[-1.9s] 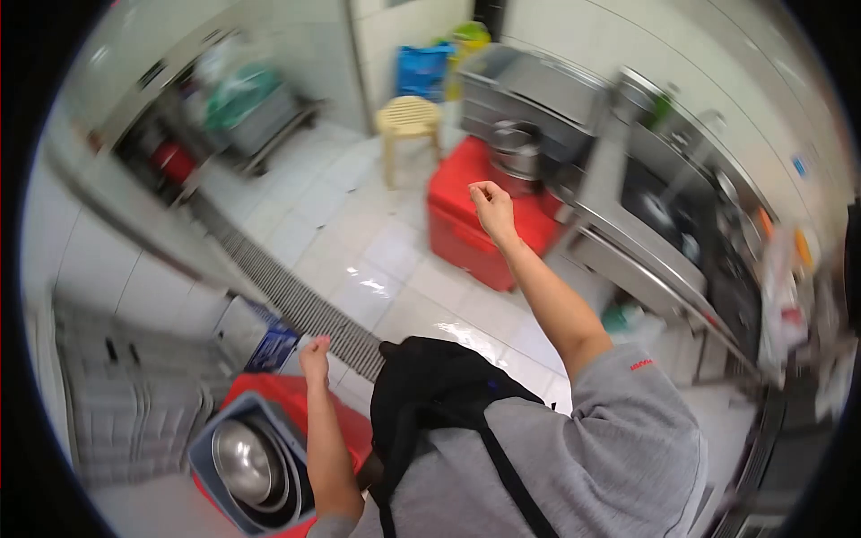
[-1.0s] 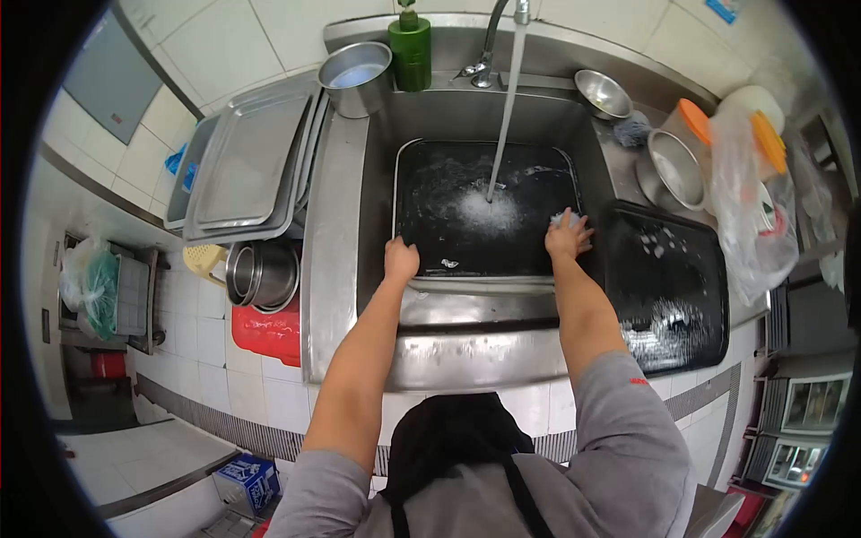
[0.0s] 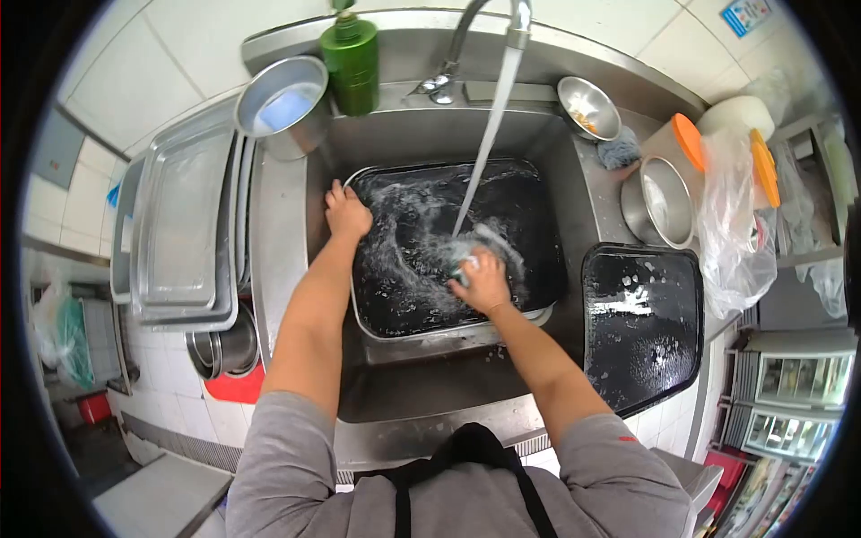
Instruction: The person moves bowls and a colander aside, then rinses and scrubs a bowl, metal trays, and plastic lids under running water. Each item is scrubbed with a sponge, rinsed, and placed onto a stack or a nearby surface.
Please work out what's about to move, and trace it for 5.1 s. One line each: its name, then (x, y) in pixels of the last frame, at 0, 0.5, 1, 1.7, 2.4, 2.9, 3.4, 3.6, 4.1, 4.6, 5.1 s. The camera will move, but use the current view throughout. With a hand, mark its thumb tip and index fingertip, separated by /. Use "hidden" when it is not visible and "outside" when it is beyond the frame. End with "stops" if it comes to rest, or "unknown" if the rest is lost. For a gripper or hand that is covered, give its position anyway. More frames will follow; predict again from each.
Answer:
black plastic tray: (455, 247) (454, 242) (454, 249) (458, 255) (455, 250) (456, 265) (449, 261) (447, 257) (454, 269) (451, 282) (382, 252)
blue-green sponge: (467, 268) (510, 237) (536, 245) (540, 251) (543, 250) (475, 228) (431, 186) (510, 178) (520, 272) (503, 272) (520, 283)
left hand: (356, 202)/(344, 184) (368, 190)/(348, 179) (364, 189)/(351, 170) (363, 227)/(347, 207) (359, 178)/(343, 180) (341, 195)/(346, 192) (347, 202)/(343, 197) (345, 200)/(341, 194) (351, 206)/(347, 212) (353, 202)/(343, 208) (288, 81)/(277, 81)
right hand: (454, 280)/(462, 260) (495, 251)/(507, 228) (518, 255)/(530, 237) (514, 261)/(535, 244) (522, 260)/(539, 246) (452, 238)/(465, 222) (421, 197)/(419, 181) (500, 186)/(503, 172) (495, 289)/(517, 266) (487, 286)/(493, 261) (513, 279)/(525, 280)

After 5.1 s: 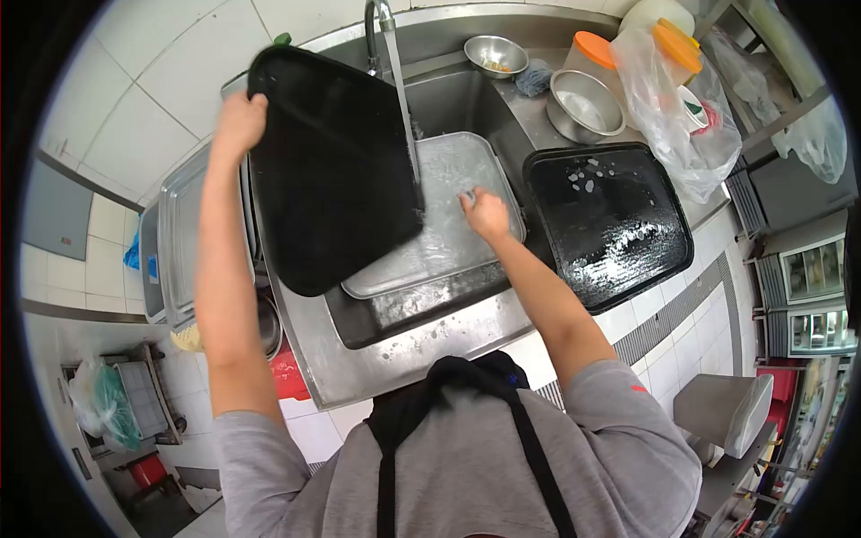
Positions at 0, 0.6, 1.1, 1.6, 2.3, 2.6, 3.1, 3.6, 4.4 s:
black plastic tray: (334, 168) (359, 213) (564, 249) (621, 213) stops
silver metal tray: (447, 215) (447, 215) (447, 215) (447, 215) (405, 205) (399, 205) (411, 205) (410, 206) (403, 199)
blue-green sponge: (470, 198) (505, 152) (674, 232) (585, 92) (460, 194) (375, 245) (458, 152) (349, 225) (333, 185)
left hand: (262, 91)/(255, 95) (226, 210)/(235, 211) (469, 212)/(465, 208) (482, 205)/(470, 189) (380, 236)/(364, 213) (356, 246)/(338, 228) (347, 243)/(345, 248) stops
right hand: (461, 195)/(475, 195) (491, 161)/(493, 149) (666, 234)/(677, 222) (584, 99)/(579, 86) (457, 206)/(453, 186) (386, 268)/(371, 260) (448, 169)/(442, 153) (349, 240)/(341, 229) (335, 191)/(327, 184)

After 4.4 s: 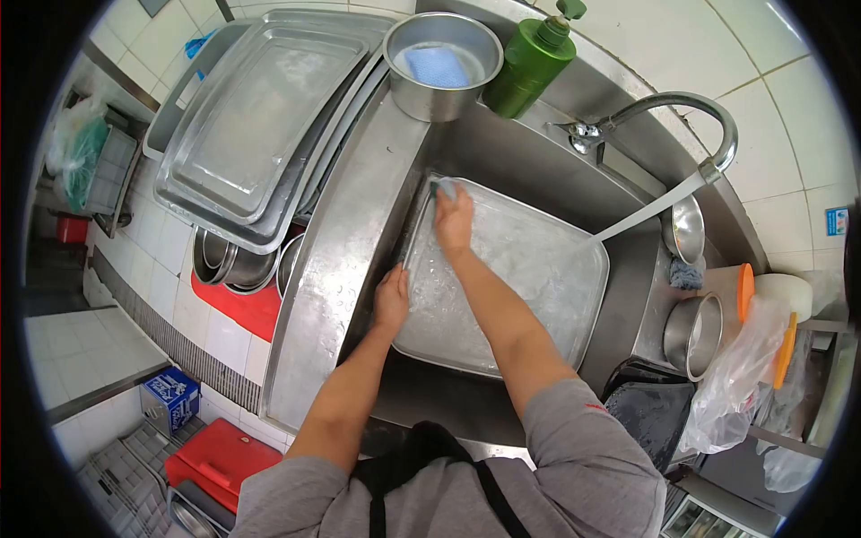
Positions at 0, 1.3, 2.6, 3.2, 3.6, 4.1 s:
silver metal tray: (500, 278) (521, 291) (512, 303) (520, 329) (490, 363) (529, 299)
blue-green sponge: (445, 190) (545, 306) (566, 324) (511, 331) (565, 286) (668, 198)
left hand: (405, 270)/(401, 262) (518, 295)/(532, 270) (411, 290)/(396, 273) (414, 280)/(412, 266) (409, 325)/(449, 271) (488, 219)/(548, 192)
right hand: (442, 197)/(442, 183) (532, 317)/(545, 304) (547, 335)/(565, 317) (512, 345)/(523, 338) (561, 292)/(576, 279) (659, 206)/(682, 193)

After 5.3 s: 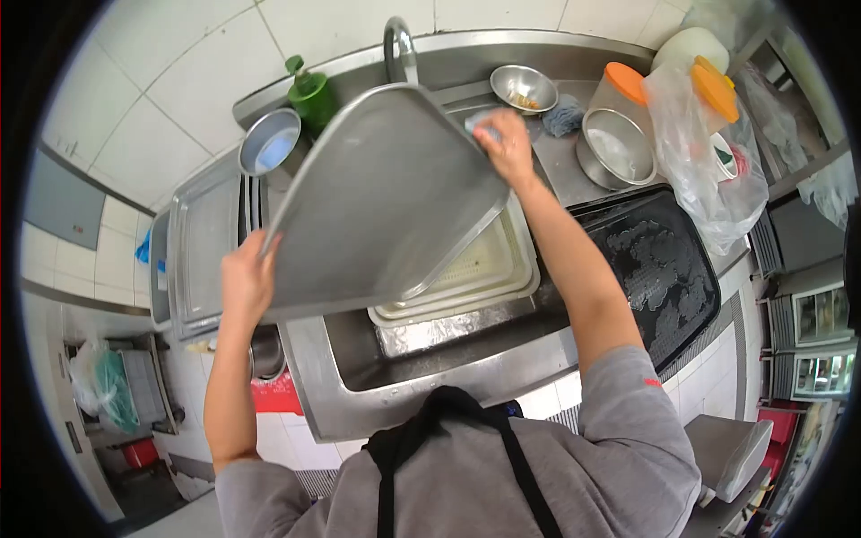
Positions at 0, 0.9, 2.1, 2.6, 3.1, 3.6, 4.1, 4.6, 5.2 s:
black plastic tray: (646, 276) (646, 276) (623, 284) (547, 287) (541, 270) (596, 246) (561, 294) (455, 252) (438, 260)
silver metal tray: (383, 208) (325, 288) (428, 268) (353, 282) (353, 282) (353, 282) (353, 282) (353, 282) (421, 220)
blue-green sponge: (480, 124) (620, 156) stops
left hand: (274, 236)/(270, 235) (254, 355)/(259, 350) (373, 303)/(367, 300) (431, 267)/(438, 253) (461, 183)/(446, 169) (470, 175)/(465, 174) (465, 257)/(457, 240) (354, 280)/(346, 274) (354, 284)/(348, 294)
right hand: (469, 131)/(482, 126) (415, 104)/(412, 111) (552, 307)/(554, 300) (437, 260)/(449, 257) (642, 304)/(649, 310) (716, 262)/(721, 269) (670, 291)/(675, 300) (547, 197)/(557, 191) (517, 226)/(533, 222)

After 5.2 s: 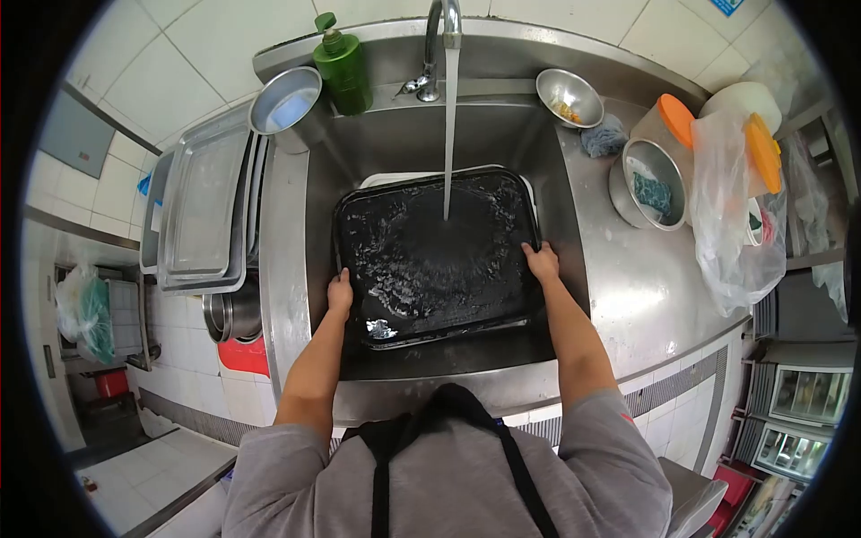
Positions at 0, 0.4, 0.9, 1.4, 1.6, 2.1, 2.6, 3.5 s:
black plastic tray: (439, 256) (473, 246) (550, 209) (549, 227) (534, 225) (152, 170) (148, 249) (203, 205)
silver metal tray: (425, 246) (529, 202) (686, 142) (400, 3) outside hidden hidden hidden
left hand: (347, 264)/(340, 272) (357, 260)/(364, 269) (418, 211)/(448, 211) (428, 203)/(450, 208) (431, 231)/(440, 223) (267, 279)/(280, 259) (159, 338)/(155, 315) (174, 278)/(168, 286)
right hand: (529, 240)/(546, 239) (578, 228)/(578, 215) (678, 279)/(671, 184) (679, 337)/(676, 242) (671, 447)/(677, 336) unknown

